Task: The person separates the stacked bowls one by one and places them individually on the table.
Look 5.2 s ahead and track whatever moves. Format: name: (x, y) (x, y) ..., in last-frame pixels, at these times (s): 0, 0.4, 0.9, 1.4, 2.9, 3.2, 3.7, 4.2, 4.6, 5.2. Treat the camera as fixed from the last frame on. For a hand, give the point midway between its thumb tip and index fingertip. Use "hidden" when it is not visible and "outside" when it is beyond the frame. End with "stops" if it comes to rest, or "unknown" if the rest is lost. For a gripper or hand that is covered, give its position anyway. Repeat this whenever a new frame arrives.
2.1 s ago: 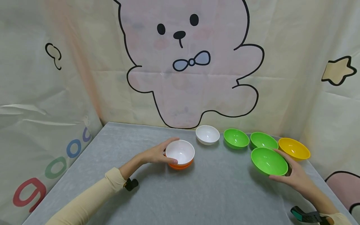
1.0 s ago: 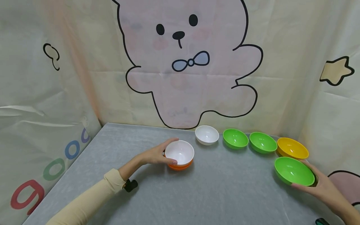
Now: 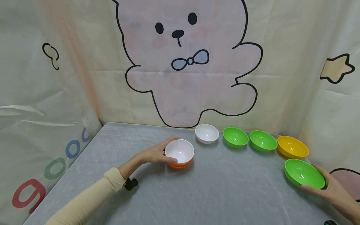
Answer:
right hand: (312, 173) (312, 172) (317, 165) (312, 159) (254, 141) (244, 142) (228, 145) (213, 149) (203, 151) (193, 152)

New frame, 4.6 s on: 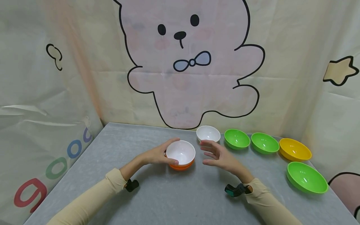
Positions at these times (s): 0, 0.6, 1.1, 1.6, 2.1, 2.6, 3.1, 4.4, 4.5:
white bowl: (181, 153) (181, 153) (181, 153) (181, 153) (180, 153) (181, 153) (181, 153) (195, 147) (197, 148)
right hand: (205, 152) (194, 153) (189, 152) (187, 152) (186, 153) (186, 153) (186, 153) (201, 147) (201, 147)

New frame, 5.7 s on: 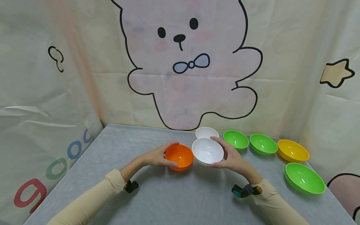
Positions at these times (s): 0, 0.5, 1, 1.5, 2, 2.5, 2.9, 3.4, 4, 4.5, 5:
white bowl: (208, 152) (214, 155) (220, 157) (231, 159) (246, 163) (259, 166) (264, 167) stops
right hand: (212, 152) (220, 154) (226, 157) (236, 159) (252, 163) (265, 166) (270, 168) (271, 168) (272, 167) (272, 166) (274, 163)

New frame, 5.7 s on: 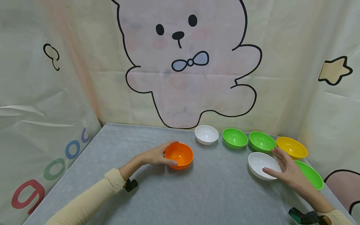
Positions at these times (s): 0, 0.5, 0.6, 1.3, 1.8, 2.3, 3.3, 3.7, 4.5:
right hand: (274, 157) (263, 154) (260, 153) (239, 151) (226, 151) (215, 150) (196, 152) (192, 154) (185, 154)

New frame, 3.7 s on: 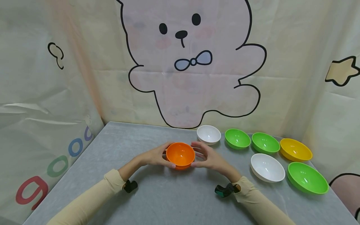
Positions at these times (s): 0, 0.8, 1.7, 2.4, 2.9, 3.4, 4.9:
orange bowl: (181, 155) (181, 154) (182, 154) (182, 154) (184, 152) (190, 146) (211, 149)
orange bowl: (181, 168) (180, 168) (180, 168) (179, 168) (178, 163) (179, 159) (181, 157)
right hand: (194, 154) (186, 154) (186, 154) (185, 155) (188, 151) (195, 147) (216, 149)

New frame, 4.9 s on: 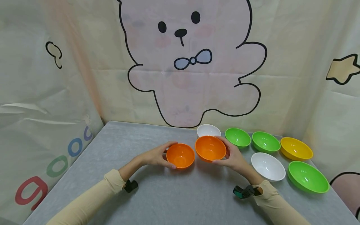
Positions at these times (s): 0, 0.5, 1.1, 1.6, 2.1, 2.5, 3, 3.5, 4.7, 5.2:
orange bowl: (211, 149) (214, 152) (223, 158) (226, 158) (229, 158) (229, 158) (230, 159) (230, 159) hidden (230, 159)
orange bowl: (181, 156) (181, 156) (181, 156) (180, 156) (180, 156) (180, 156) (180, 156) (180, 155) (184, 155) (191, 154)
left hand: (179, 155) (178, 154) (179, 154) (179, 155) (179, 154) (179, 154) (179, 155) (180, 155) (184, 154) (192, 153)
right hand: (216, 149) (219, 152) (229, 159) (232, 158) (235, 158) stops

